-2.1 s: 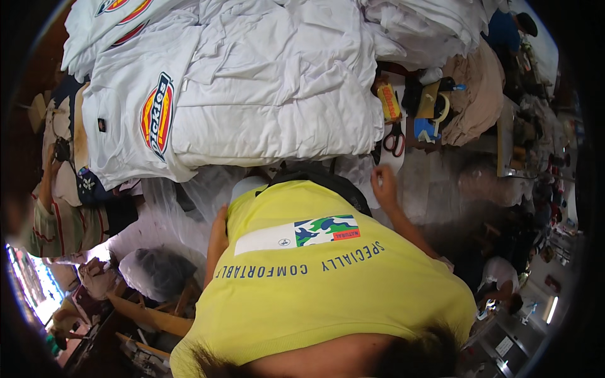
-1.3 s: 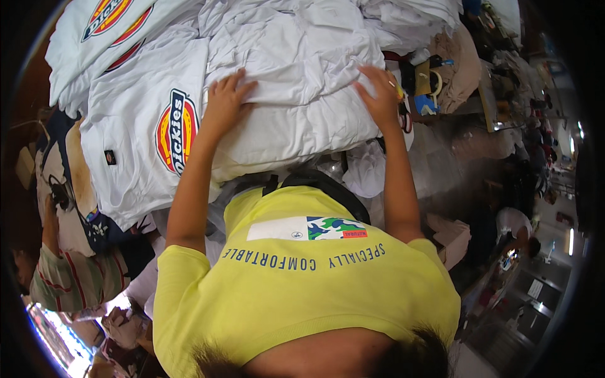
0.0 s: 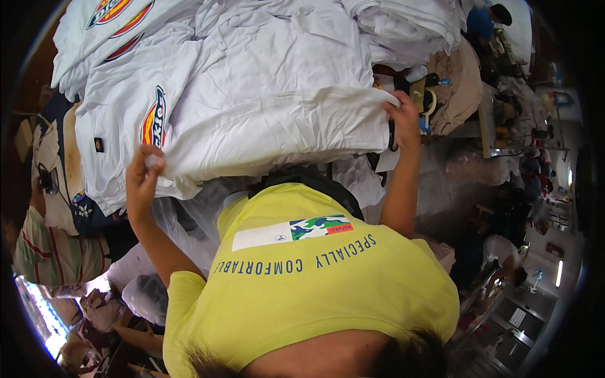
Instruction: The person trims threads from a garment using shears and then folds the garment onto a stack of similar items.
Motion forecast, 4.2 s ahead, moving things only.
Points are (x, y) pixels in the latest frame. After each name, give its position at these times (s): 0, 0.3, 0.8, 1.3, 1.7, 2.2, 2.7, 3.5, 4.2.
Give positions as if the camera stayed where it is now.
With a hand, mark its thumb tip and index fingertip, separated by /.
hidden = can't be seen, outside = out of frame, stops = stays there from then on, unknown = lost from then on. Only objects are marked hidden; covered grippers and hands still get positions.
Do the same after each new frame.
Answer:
white T-shirt: (279, 109) (281, 122) (278, 126) (277, 123) (277, 123) hidden hidden hidden hidden
white T-shirt: hidden hidden hidden (269, 40) (277, 83) (279, 129) (275, 123) (279, 116) hidden
left hand: (165, 161)/(162, 154) (224, 197)/(217, 186) (227, 227)/(226, 224) (227, 73)/(214, 52) (194, 61)/(174, 51) (192, 183)/(191, 173) (203, 189)/(208, 187) (233, 201)/(235, 197) (186, 194)/(194, 189)
right hand: (378, 106)/(382, 93) (355, 180)/(352, 173) (347, 210)/(342, 207) (306, 44)/(315, 21) (345, 126)/(335, 120) (355, 182)/(348, 178) (343, 178)/(332, 172) (336, 183)/(332, 184) (372, 158)/(370, 145)

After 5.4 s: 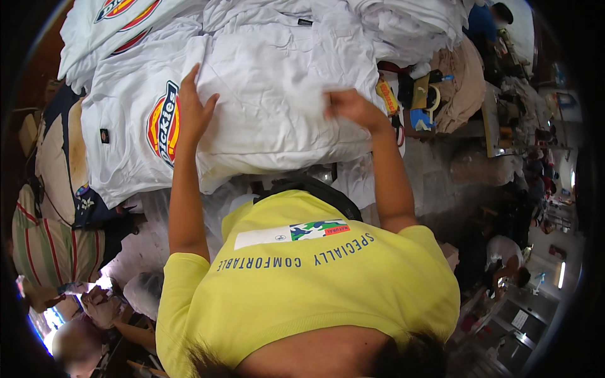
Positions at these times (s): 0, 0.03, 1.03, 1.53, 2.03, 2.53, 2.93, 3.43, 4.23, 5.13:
white T-shirt: (288, 76) (288, 84) (289, 110) (288, 102) (288, 102) (288, 102) hidden hidden hidden hidden
white T-shirt: hidden hidden hidden (285, 30) (303, 76) (304, 75) (287, 115) (288, 116) (291, 103) (291, 103)
left hand: (214, 92)/(199, 65) (214, 95)/(200, 67) (227, 214)/(232, 200) (206, 58)/(194, 49) (215, 63)/(210, 45) (195, 30)/(193, 31) (217, 202)/(216, 200) (224, 186)/(223, 181) (251, 187)/(253, 187) (214, 79)/(207, 61)
right hand: (323, 110)/(315, 98) (330, 130)/(322, 118) (341, 197)/(338, 194) (365, 34)/(370, 33) (398, 118)/(403, 103) (451, 70)/(460, 63) (367, 183)/(363, 176) (351, 173)/(349, 171) (364, 129)/(356, 123) (427, 35)/(433, 30)

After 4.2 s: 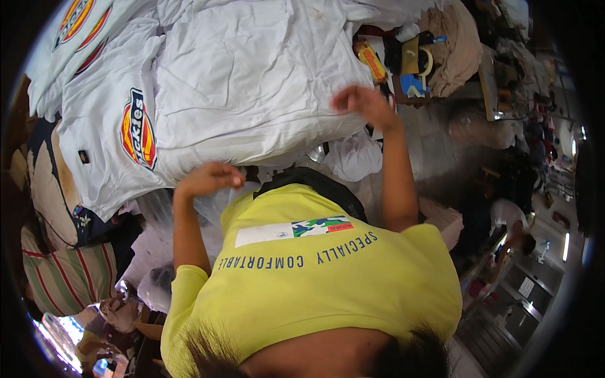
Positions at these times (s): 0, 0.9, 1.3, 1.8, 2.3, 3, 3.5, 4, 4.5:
small yellow box: (371, 62) (371, 62) (371, 62) (371, 62) (371, 62) (371, 62) (370, 61) (365, 51) (365, 51)
white T-shirt: hidden (264, 49) (282, 105) (263, 88) (258, 87) (259, 84) (261, 77) stops
left hand: (233, 180)/(237, 178) (176, 76)/(165, 60) (220, 89)/(213, 59) (215, 200)/(218, 185) (168, 137)/(153, 129) (158, 102)/(149, 97) (174, 107)/(166, 92) (188, 104)/(181, 91) (186, 102)/(181, 89)
right hand: (345, 102)/(336, 96) outside (449, 112)/(449, 103) (345, 185)/(339, 184) (357, 119)/(364, 112) (360, 82)/(368, 84) (363, 71)/(377, 58) (411, 39)/(420, 36) (423, 30)/(426, 27)

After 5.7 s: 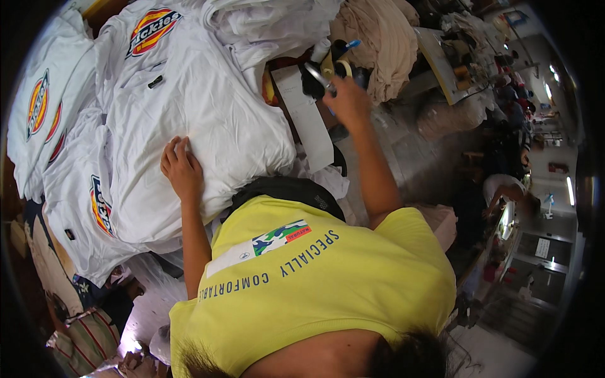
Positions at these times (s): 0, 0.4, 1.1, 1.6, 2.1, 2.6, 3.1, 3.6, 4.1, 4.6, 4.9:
black and red shears: (323, 81) (286, 100) (291, 114) stops
clear pen: hidden hidden hidden (300, 113) (317, 145) (350, 70) (314, 85) (317, 83) (315, 81) (313, 85) (282, 121)
left hand: (186, 155)/(185, 139) (187, 154)/(187, 139) (187, 155)/(185, 140) (202, 150)/(198, 135) (289, 154)/(278, 143) (232, 145)/(230, 151) (231, 150)/(228, 152) (231, 150)/(229, 151) (232, 151)/(230, 151) (238, 143)/(234, 141) (254, 141)/(248, 134)
right hand: (326, 95)/(334, 85) (286, 106)/(296, 97) (279, 84)/(283, 77) (309, 77)/(296, 79) (331, 128)/(310, 145) (352, 61)/(340, 64) (296, 74)/(303, 80) (300, 73)/(305, 79) (300, 72)/(305, 80) (289, 72)/(284, 82) (263, 109)/(258, 130)

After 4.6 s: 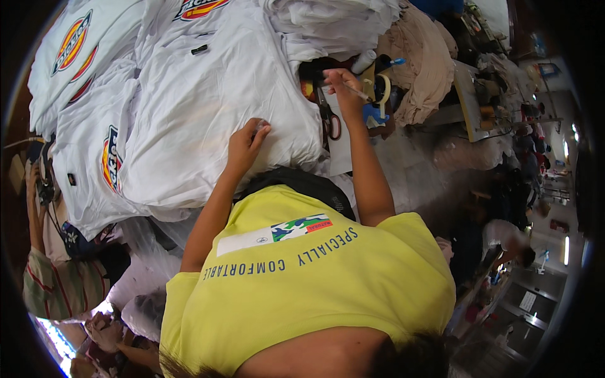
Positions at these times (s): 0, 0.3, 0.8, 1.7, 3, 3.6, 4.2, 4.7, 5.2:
clear pen: (354, 91) (320, 117) (306, 115) hidden hidden hidden hidden hidden hidden
white T-shirt: hidden hidden hidden hidden (122, 183) (184, 103) (193, 114) (181, 122) (166, 131)
left hand: (269, 128)/(265, 125) (287, 130)/(281, 122) (301, 137)/(296, 125) (155, 156)/(145, 147) (21, 184)/(21, 167) (126, 169)/(123, 164) (113, 192)/(117, 190) (78, 193)/(79, 191) (180, 176)/(188, 186)
right hand: (335, 72)/(326, 81) (308, 100)/(296, 119) (304, 103)/(301, 108) (344, 77)/(349, 73) (420, 18)/(426, 1) (293, 114)/(302, 94) (312, 130)/(318, 121) (295, 149)/(294, 135) (334, 119)/(339, 107)

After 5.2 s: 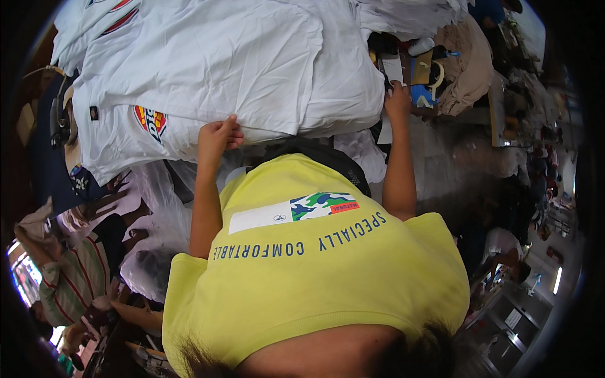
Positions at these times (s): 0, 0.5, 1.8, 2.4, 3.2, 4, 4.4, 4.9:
black and red shears: (389, 89) (400, 104) (300, 69) (285, 89) (275, 102) (275, 100) (267, 93) (266, 91)
white T-shirt: (222, 66) (228, 69) (209, 58) (203, 56) (202, 57) (200, 56) stops
left hand: (231, 115)/(235, 128) (232, 117)/(229, 125) (162, 76)/(153, 74) (234, 81)/(219, 95) (237, 91)/(229, 84) (240, 89)/(236, 83) (243, 91)/(238, 85) (234, 88)/(230, 81)
right hand: (386, 92)/(392, 82) (399, 109)/(400, 97) (301, 93)/(304, 62) (298, 111)/(290, 84) (284, 136)/(289, 101) (285, 131)/(288, 101) (277, 125)/(280, 92) (277, 122)/(279, 89)

